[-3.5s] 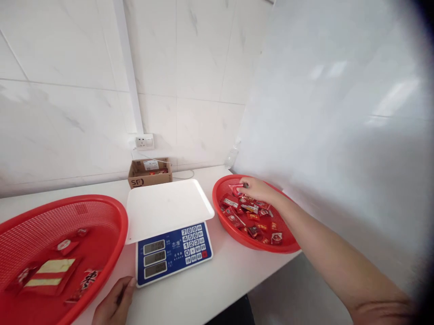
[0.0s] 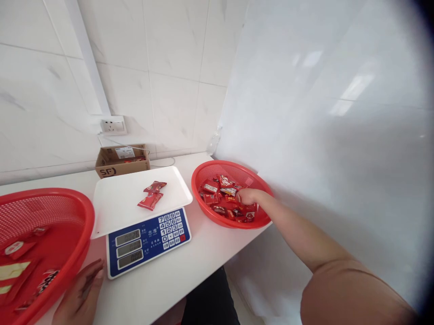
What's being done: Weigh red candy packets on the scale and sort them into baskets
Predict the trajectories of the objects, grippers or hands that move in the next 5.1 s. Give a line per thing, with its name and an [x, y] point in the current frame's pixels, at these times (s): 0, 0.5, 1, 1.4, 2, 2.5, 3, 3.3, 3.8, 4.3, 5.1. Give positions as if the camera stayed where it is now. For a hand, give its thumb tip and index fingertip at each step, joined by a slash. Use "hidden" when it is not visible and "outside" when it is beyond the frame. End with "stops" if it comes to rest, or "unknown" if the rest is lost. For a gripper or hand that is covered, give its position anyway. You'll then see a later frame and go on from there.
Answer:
small orange-red candy: hidden hidden [198, 186] [156, 171] [99, 209] [99, 209] [120, 208] stops
dark brown candy packet: hidden hidden hidden hidden [164, 178] [155, 188] stops
right hand: [232, 201]/[233, 200] [241, 216]/[236, 211] [204, 188]/[198, 187] [155, 183]/[147, 176] [152, 179]/[152, 173] [108, 205]/[100, 204] [145, 186]/[140, 181] [167, 182]/[164, 174] [155, 181]/[155, 168] [197, 198]/[195, 188] [196, 211]/[193, 204]

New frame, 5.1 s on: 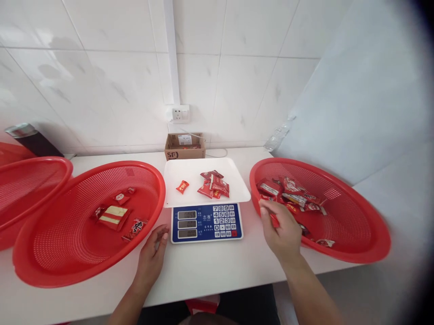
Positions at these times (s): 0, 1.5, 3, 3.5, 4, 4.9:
red plastic basket: [91, 219] [81, 197] hidden [75, 177] stops
left hand: [166, 234]/[166, 227] [124, 198]/[140, 195] unknown
right hand: [261, 211]/[258, 202] [249, 224]/[249, 216] [249, 223]/[247, 215] [297, 206]/[289, 201] unknown

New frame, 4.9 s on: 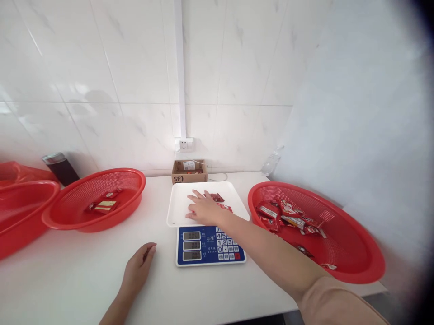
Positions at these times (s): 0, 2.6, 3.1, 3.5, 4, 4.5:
red plastic basket: [24, 215] hidden hidden hidden [101, 233] [101, 233]
small orange-red candy: [192, 208] [198, 207] [198, 207] [198, 207] [201, 206] hidden
right hand: [186, 215]/[188, 213] [250, 252]/[248, 245] stops

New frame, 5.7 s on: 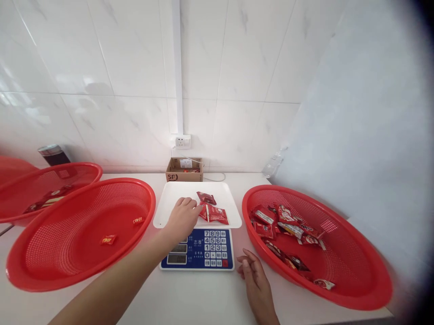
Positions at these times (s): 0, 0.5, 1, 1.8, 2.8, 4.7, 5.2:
red candy packet: [203, 212] [129, 208] [123, 239] [123, 239] [123, 239] hidden hidden
red packet with white edge: [218, 215] [218, 215] [214, 218] [216, 204] [144, 210] hidden hidden
red and gold packet: hidden hidden hidden hidden hidden [295, 210] [286, 215]
white and gold candy bar: hidden hidden hidden hidden hidden [293, 206] [281, 210]
left hand: [196, 214]/[200, 213] [125, 208]/[126, 205] [155, 269]/[160, 267] [155, 270]/[160, 271] [152, 270]/[156, 271] unknown
right hand: [245, 260]/[242, 252] [245, 263]/[242, 254] [215, 220]/[205, 210] [212, 205]/[208, 205] [139, 196]/[139, 183] [293, 208]/[290, 210] [285, 212]/[283, 213]

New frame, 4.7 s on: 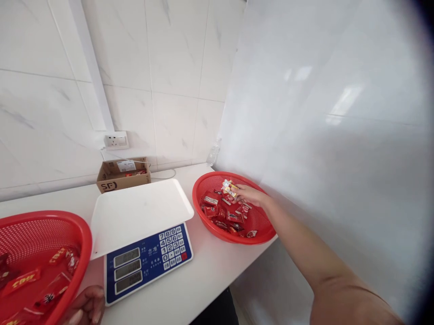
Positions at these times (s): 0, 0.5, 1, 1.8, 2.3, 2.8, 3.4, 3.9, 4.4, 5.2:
red and gold packet: [231, 190] [225, 195] [167, 195] [147, 219] stops
white and gold candy bar: [229, 187] [221, 193] [177, 198] [221, 224] [221, 224] [221, 224] [221, 224] [221, 224] hidden hidden
handful of red candies: hidden hidden hidden hidden hidden [234, 217] [240, 204] [177, 197] [157, 190] [171, 197]
right hand: [229, 188]/[227, 190] [224, 193]/[223, 195] [178, 193]/[174, 195] [232, 213]/[230, 197] [238, 217]/[239, 213] [234, 226]/[228, 212] [239, 211]/[232, 203] [172, 205]/[171, 192] [157, 199]/[147, 189] [162, 200]/[161, 189]

